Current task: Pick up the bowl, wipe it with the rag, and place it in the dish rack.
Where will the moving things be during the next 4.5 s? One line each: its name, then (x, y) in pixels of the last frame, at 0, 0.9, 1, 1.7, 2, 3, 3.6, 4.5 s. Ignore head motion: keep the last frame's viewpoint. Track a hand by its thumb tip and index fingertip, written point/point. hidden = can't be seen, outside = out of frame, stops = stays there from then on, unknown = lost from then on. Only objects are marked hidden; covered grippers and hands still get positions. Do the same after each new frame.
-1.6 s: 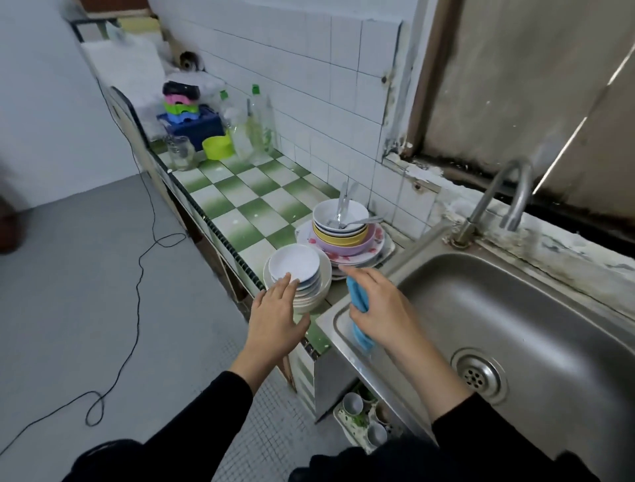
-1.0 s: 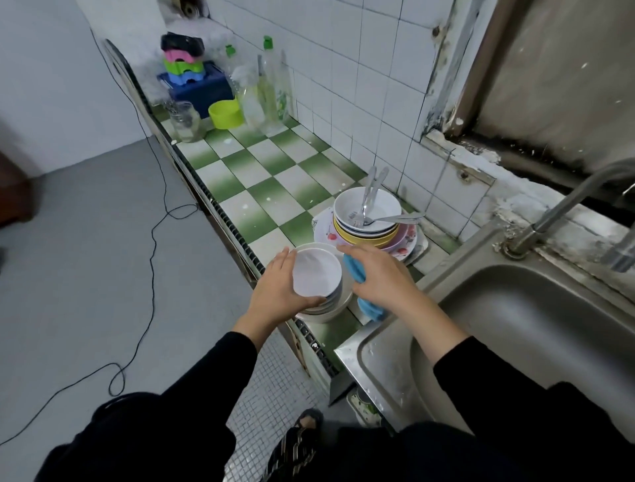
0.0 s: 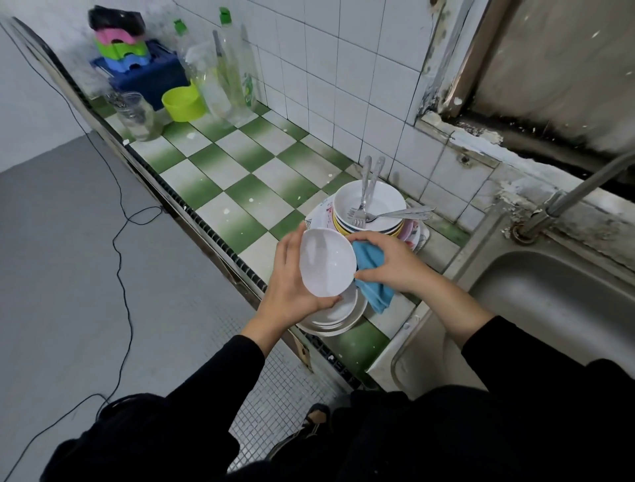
white bowl with blue stripes: (327, 262) (318, 260) (317, 259) (322, 252) (325, 247) (320, 241) (324, 232) (331, 233)
blue rag: (372, 275) (367, 278) (367, 279) (373, 279) (373, 279) (386, 208) (337, 234) (337, 237)
left hand: (345, 297)/(303, 224) (321, 283)/(304, 227) (322, 281)/(306, 226) (318, 278)/(317, 221) (319, 266)/(324, 214) (349, 286)/(290, 203) (365, 285)/(310, 188) (365, 292)/(310, 181)
right hand: (356, 278)/(348, 239) (356, 284)/(341, 233) (355, 287)/(340, 230) (357, 284)/(351, 220) (356, 281)/(355, 217) (376, 196)/(400, 150) (326, 228)/(306, 192) (325, 245)/(294, 201)

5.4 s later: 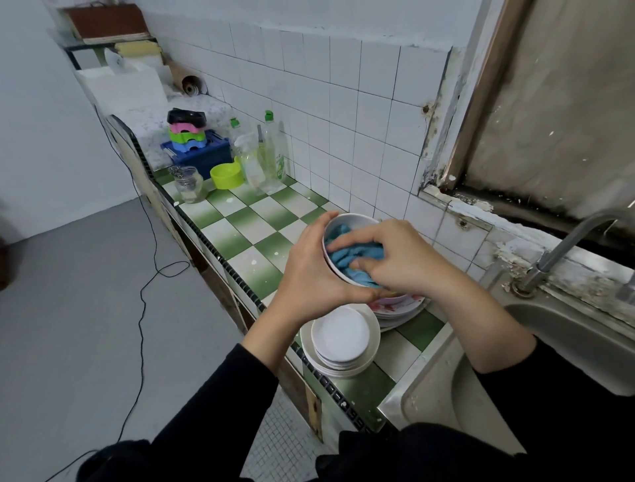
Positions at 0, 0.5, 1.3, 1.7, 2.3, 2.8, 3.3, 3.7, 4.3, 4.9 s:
white bowl with blue stripes: (357, 253) (349, 248) (350, 246) (354, 250) (359, 258) (363, 245) (365, 242) (371, 253) (374, 259) (364, 267)
blue rag: (355, 258) (358, 266) (356, 265) (358, 265) (372, 266) (363, 244) (366, 244) (389, 266) (406, 218) (419, 250)
left hand: (385, 293)/(346, 214) (376, 293)/(337, 208) (378, 291)/(336, 203) (381, 294)/(337, 207) (383, 303)/(346, 217) (388, 290)/(347, 208) (388, 287)/(349, 202) (381, 300)/(362, 219) (358, 262)/(349, 205) (351, 253)/(359, 229)
right hand: (358, 262)/(323, 249) (363, 268)/(329, 263) (371, 265)/(332, 268) (353, 266)/(324, 246) (367, 271)/(343, 243) (358, 249)/(336, 223) (376, 238)/(336, 233) (396, 307)/(364, 272) (428, 254)/(405, 211) (384, 262)/(398, 205)

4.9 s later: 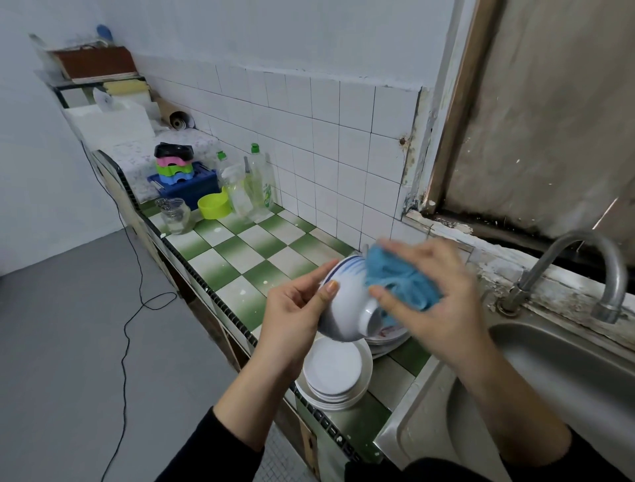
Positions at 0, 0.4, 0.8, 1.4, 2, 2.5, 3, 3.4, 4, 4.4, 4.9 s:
white bowl with blue stripes: (350, 298) (353, 289) (366, 290) (374, 267) (361, 249) (361, 241) (355, 243) (356, 254) (362, 245) (389, 227) (379, 259)
blue rag: (400, 281) (363, 289) (372, 288) (408, 261) (396, 285) (397, 282) (399, 287) (394, 294) (411, 272) (425, 271) (422, 250)
left hand: (337, 285)/(343, 261) (340, 275)/(344, 250) (350, 275)/(358, 252) (349, 251)/(356, 233) (330, 239)/(336, 221) (327, 236)/(331, 217) (323, 234)/(330, 217) (328, 243)/(333, 226) (331, 236)/(336, 220) (348, 213)/(358, 198) (353, 235)/(365, 223)
right hand: (368, 294)/(377, 239) (361, 272)/(349, 250) (368, 262)/(361, 247) (400, 248)/(404, 227) (396, 271)/(400, 247) (396, 264)/(399, 250) (401, 267)/(401, 251) (393, 272)/(393, 260) (403, 260)/(402, 245) (428, 260)/(445, 233) (424, 224)/(423, 210)

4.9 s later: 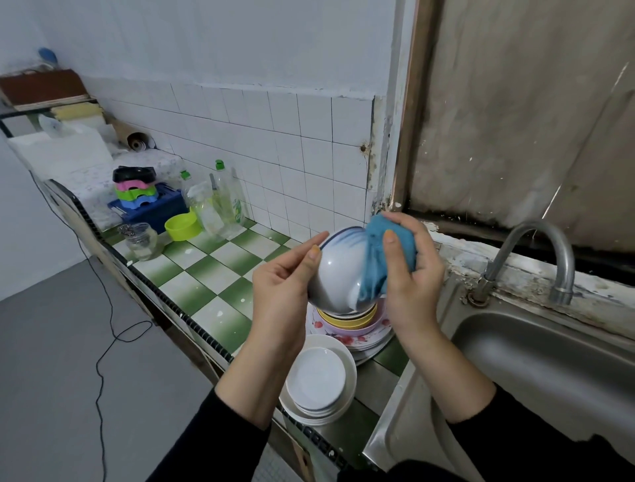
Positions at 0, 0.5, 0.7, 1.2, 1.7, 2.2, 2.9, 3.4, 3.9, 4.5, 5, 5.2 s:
white bowl with blue stripes: (345, 270) (347, 271) (342, 288) (340, 296) (355, 247) (356, 265) (344, 257) (332, 265) (343, 244) (319, 266) (322, 279) (308, 300)
blue rag: (385, 256) (385, 243) (351, 272) (344, 281) (386, 292) (385, 247) (370, 230) (346, 268) (386, 285) (371, 263) (379, 245) (351, 258)
left hand: (317, 249)/(328, 236) (317, 257)/(325, 241) (322, 270)/(331, 254) (329, 266)/(331, 255) (312, 233)/(317, 226) (335, 245)/(342, 228) (329, 252)/(325, 225) (318, 261)/(312, 232) (298, 243)/(297, 217) (286, 267)/(283, 238) (295, 253)/(307, 265) (327, 293)/(294, 268)
right hand: (384, 232)/(382, 217) (375, 224)/(368, 214) (348, 252)/(339, 240) (337, 273)/(328, 260) (387, 283)/(399, 252) (383, 226)/(382, 205) (360, 209)/(351, 195) (336, 268)/(332, 242) (391, 268)/(400, 232) (369, 234)/(350, 217) (383, 217)/(367, 200) (345, 231)/(329, 218)

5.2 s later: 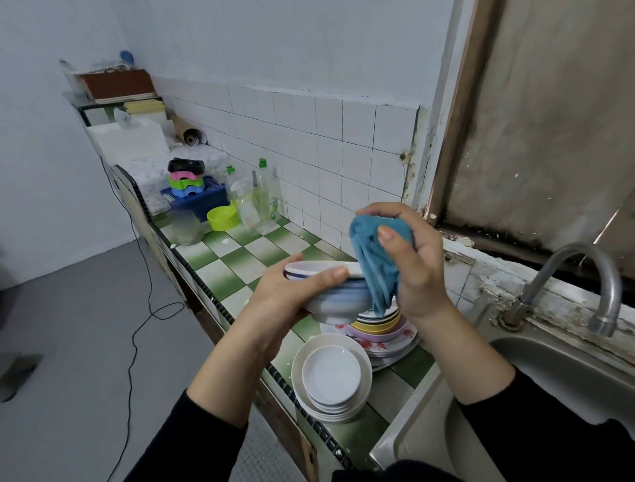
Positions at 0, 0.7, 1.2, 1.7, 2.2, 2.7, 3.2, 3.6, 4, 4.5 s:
white bowl with blue stripes: (332, 291) (335, 280) (337, 290) (332, 284) (337, 286) (335, 283) (326, 283) (335, 303) (332, 309) (324, 306)
blue rag: (378, 254) (334, 281) (340, 292) (332, 283) (344, 291) (340, 289) (330, 291) (326, 279) (342, 303) (344, 308)
left hand: (351, 284)/(323, 262) (366, 325)/(313, 229) (361, 336)/(318, 240) (357, 334)/(315, 236) (354, 333)/(317, 237) (353, 326)/(320, 238) (345, 334)/(314, 238) (339, 324)/(329, 265) (333, 326)/(326, 278) (331, 337)/(317, 276)
right hand: (375, 228)/(361, 215) (309, 274)/(306, 247) (312, 282)/(300, 261) (308, 285)/(297, 266) (323, 287)/(298, 266) (332, 306)/(302, 279) (320, 309)/(294, 284) (347, 278)/(318, 290) (351, 299)/(316, 309) (343, 317)/(311, 313)

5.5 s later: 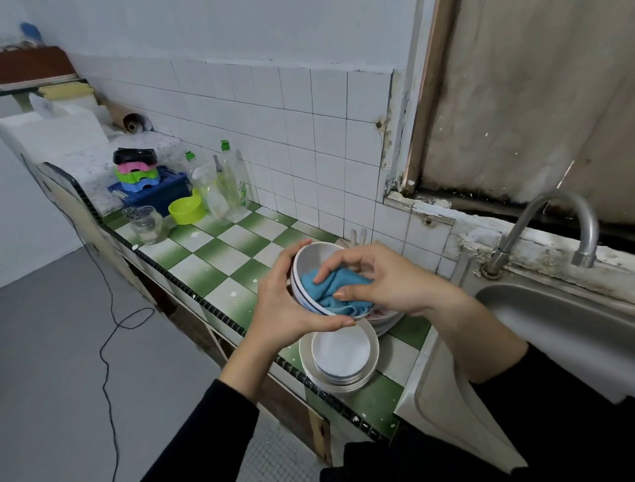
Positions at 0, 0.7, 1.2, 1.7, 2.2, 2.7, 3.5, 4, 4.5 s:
white bowl with blue stripes: (332, 282) (480, 314) outside outside outside outside outside outside outside
blue rag: (338, 291) (613, 441) hidden hidden hidden hidden outside outside outside
left hand: (354, 322)/(319, 242) (508, 312)/(443, 268) outside unknown
right hand: (337, 297)/(320, 283) (573, 356)/(581, 280) unknown

